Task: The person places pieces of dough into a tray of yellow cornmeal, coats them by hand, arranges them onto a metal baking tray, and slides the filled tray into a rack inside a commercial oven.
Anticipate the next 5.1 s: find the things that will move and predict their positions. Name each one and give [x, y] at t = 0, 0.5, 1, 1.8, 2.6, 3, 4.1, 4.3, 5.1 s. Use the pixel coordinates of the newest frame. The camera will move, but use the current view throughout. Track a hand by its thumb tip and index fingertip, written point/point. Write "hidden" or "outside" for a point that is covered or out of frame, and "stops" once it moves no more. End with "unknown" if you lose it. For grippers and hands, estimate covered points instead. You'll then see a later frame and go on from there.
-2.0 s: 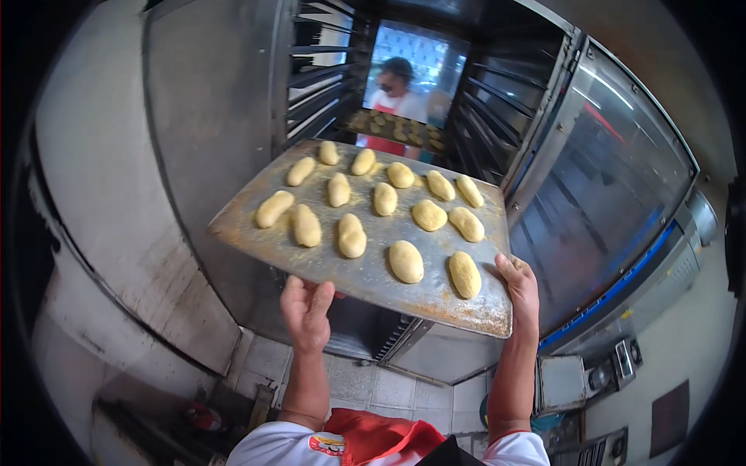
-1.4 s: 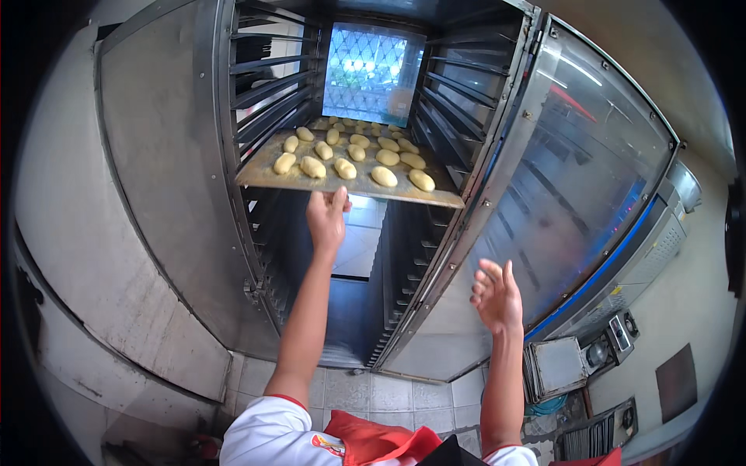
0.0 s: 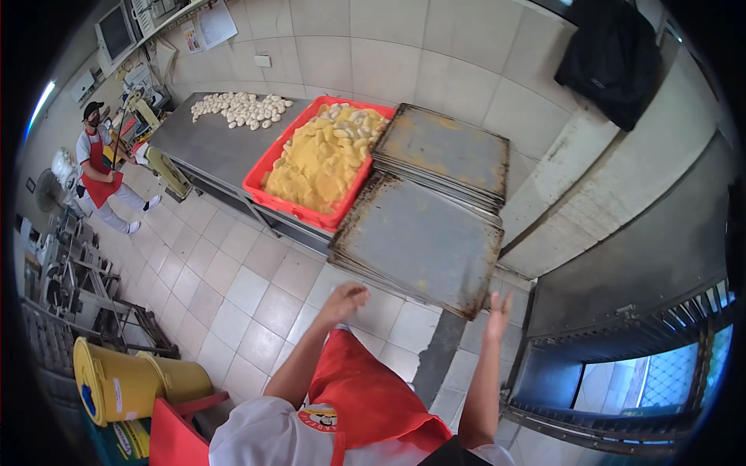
handful of oval dough pieces: hidden hidden [325, 147] [368, 207] [440, 261] [426, 261] [416, 258] stops
left hand: [367, 293]/[366, 291] [298, 174]/[293, 163] [327, 143]/[323, 140] [362, 207]/[369, 203] [434, 258]/[447, 253] [399, 261]/[409, 259] [306, 180]/[320, 162] [294, 181]/[304, 165] [312, 152]/[316, 157]
right hand: [493, 291]/[504, 290] [345, 172]/[351, 176] [330, 162]/[340, 157] [372, 224]/[385, 225] [459, 278]/[466, 281] [455, 286]/[462, 282] [347, 164]/[354, 154] [329, 186]/[336, 177] [346, 184]/[357, 183]

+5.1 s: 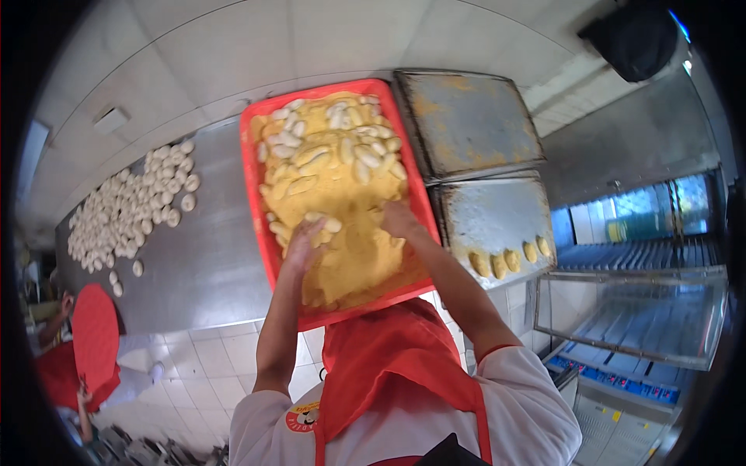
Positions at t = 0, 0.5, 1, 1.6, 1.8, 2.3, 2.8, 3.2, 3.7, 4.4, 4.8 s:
handful of oval dough pieces: [332, 226] [475, 229] [521, 216] [505, 226] [500, 226] [506, 226] stops
handful of oval dough pieces: hidden hidden hidden hidden hidden hidden hidden hidden [339, 242] [329, 225] [339, 225]
left hand: [322, 220]/[323, 218] [469, 229]/[460, 218] [520, 213]/[513, 192] [483, 231]/[489, 225] [462, 237]/[465, 227] [422, 171]/[412, 160] [350, 262]/[323, 231] [313, 164]/[285, 143] [351, 279]/[336, 259] [310, 222]/[303, 218] [330, 230]/[316, 216]
right hand: [377, 219]/[382, 207] [484, 228]/[481, 223] [523, 209]/[518, 205] [509, 222]/[507, 223] [506, 223]/[503, 223] [478, 234]/[477, 227] [375, 233]/[358, 241] [349, 150]/[352, 144] [359, 255]/[346, 234] [363, 225]/[371, 211] [355, 232]/[356, 217]

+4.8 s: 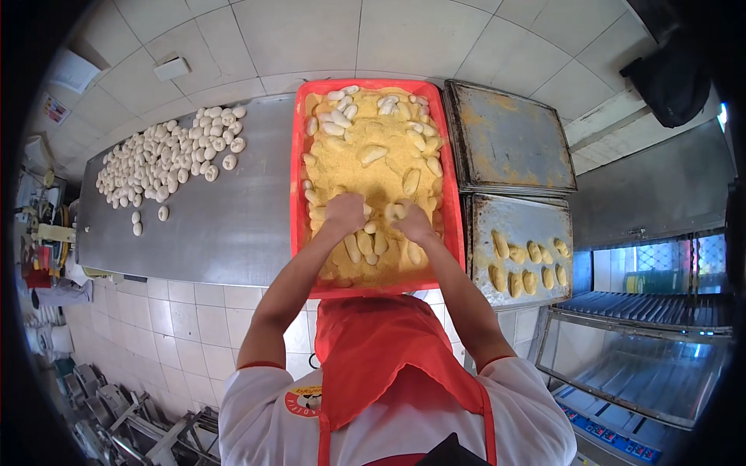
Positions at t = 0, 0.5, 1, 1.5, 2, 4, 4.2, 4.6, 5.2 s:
metal baking tray: [521, 249] [521, 249] [521, 249] [521, 249] [521, 249] [533, 264] [549, 281] [597, 302] [695, 310]
handful of oval dough pieces: [379, 213] [400, 211] [480, 216] [514, 215] [500, 218] [499, 210] stops
left hand: [370, 215]/[360, 199] [411, 203]/[409, 193] [496, 225]/[496, 213] [558, 215]/[548, 201] [520, 223]/[523, 210] [498, 335]/[496, 328] [503, 324]/[503, 315] [559, 341]/[558, 323] [670, 301]/[671, 294]
right hand: [392, 224]/[397, 210] [419, 231]/[425, 218] [507, 221]/[512, 210] [562, 211]/[557, 210] [556, 237]/[556, 233] [564, 282]/[558, 288] [565, 302]/[555, 308] [592, 330]/[583, 334] [671, 347]/[669, 344]

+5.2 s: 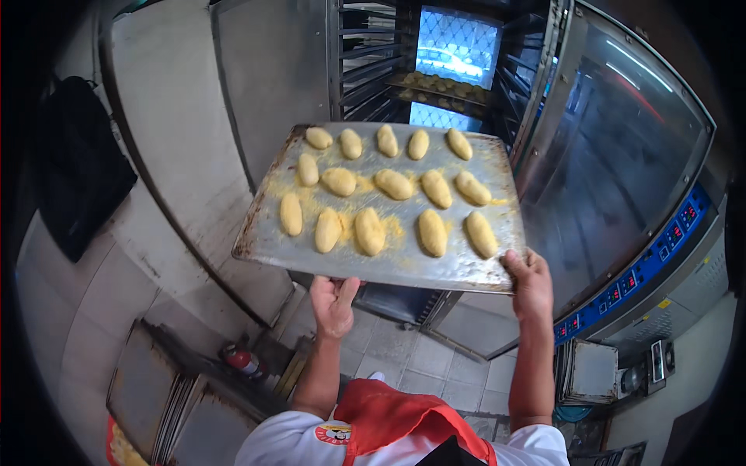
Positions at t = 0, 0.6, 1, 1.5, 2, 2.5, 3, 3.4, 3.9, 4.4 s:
metal baking tray: [385, 204] [351, 112] [398, 88] [407, 84] hidden hidden hidden hidden hidden hidden
left hand: [352, 277]/[347, 261] [358, 149]/[359, 148] [396, 101]/[397, 113] [398, 282]/[399, 285] outside/[210, 465] outside outside outside outside outside
right hand: [506, 247]/[499, 247] [506, 144]/[493, 163] [525, 217]/[507, 220] [458, 332]/[462, 342] outside outside outside outside/[166, 460] outside outside/[240, 461]

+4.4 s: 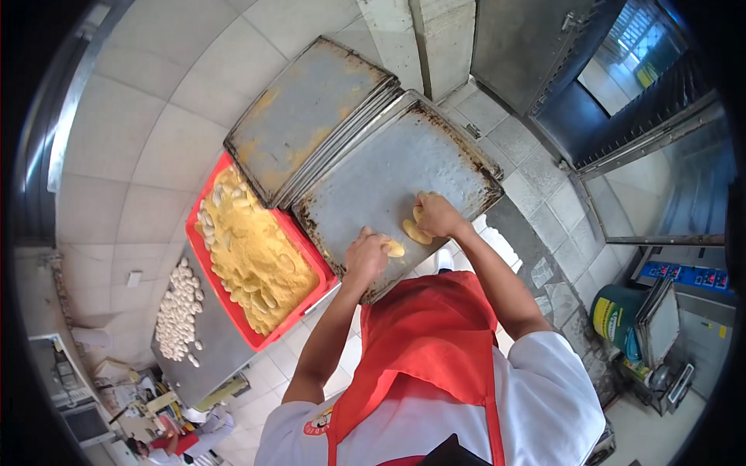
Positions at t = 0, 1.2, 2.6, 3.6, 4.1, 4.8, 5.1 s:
handful of oval dough pieces: [403, 236] [423, 230] [413, 233] stops
handful of oval dough pieces: hidden hidden [241, 313] [334, 233] [358, 219] [317, 220] [247, 262]
left hand: [385, 247]/[384, 235] [435, 216]/[429, 210] [258, 312]/[255, 304] [336, 233]/[332, 221] [342, 237]/[336, 221] [345, 229]/[335, 221] [271, 258]/[269, 258]
right hand: [417, 222]/[420, 212] [461, 197]/[460, 194] [273, 294]/[275, 287] [369, 212]/[373, 202] [389, 196]/[386, 189] [328, 201]/[333, 193] [275, 245]/[278, 236]

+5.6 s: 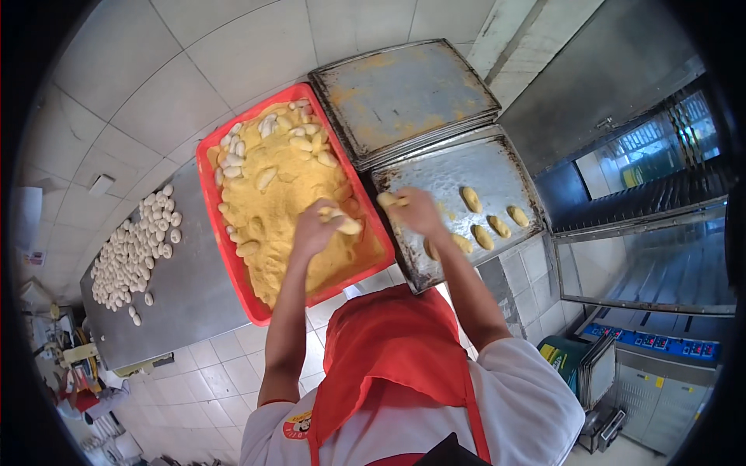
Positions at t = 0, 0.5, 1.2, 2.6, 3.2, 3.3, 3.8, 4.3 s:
handful of oval dough pieces: [364, 213] [466, 198] [475, 199] [467, 199] stops
handful of oval dough pieces: hidden hidden hidden [258, 255] [270, 236] [272, 244] [299, 235] [429, 174]
left hand: [345, 219]/[337, 213] [447, 201]/[442, 190] [438, 202]/[433, 188] [259, 252]/[257, 245] [261, 235]/[262, 224] [261, 241]/[263, 230] [300, 228]/[294, 223] [425, 178]/[421, 169]
right hand: [388, 208]/[397, 202] [480, 193]/[479, 186] [496, 190]/[494, 187] [343, 234]/[347, 218] [295, 216]/[296, 201] [289, 219]/[289, 206] [321, 242]/[324, 236] [451, 169]/[447, 167]

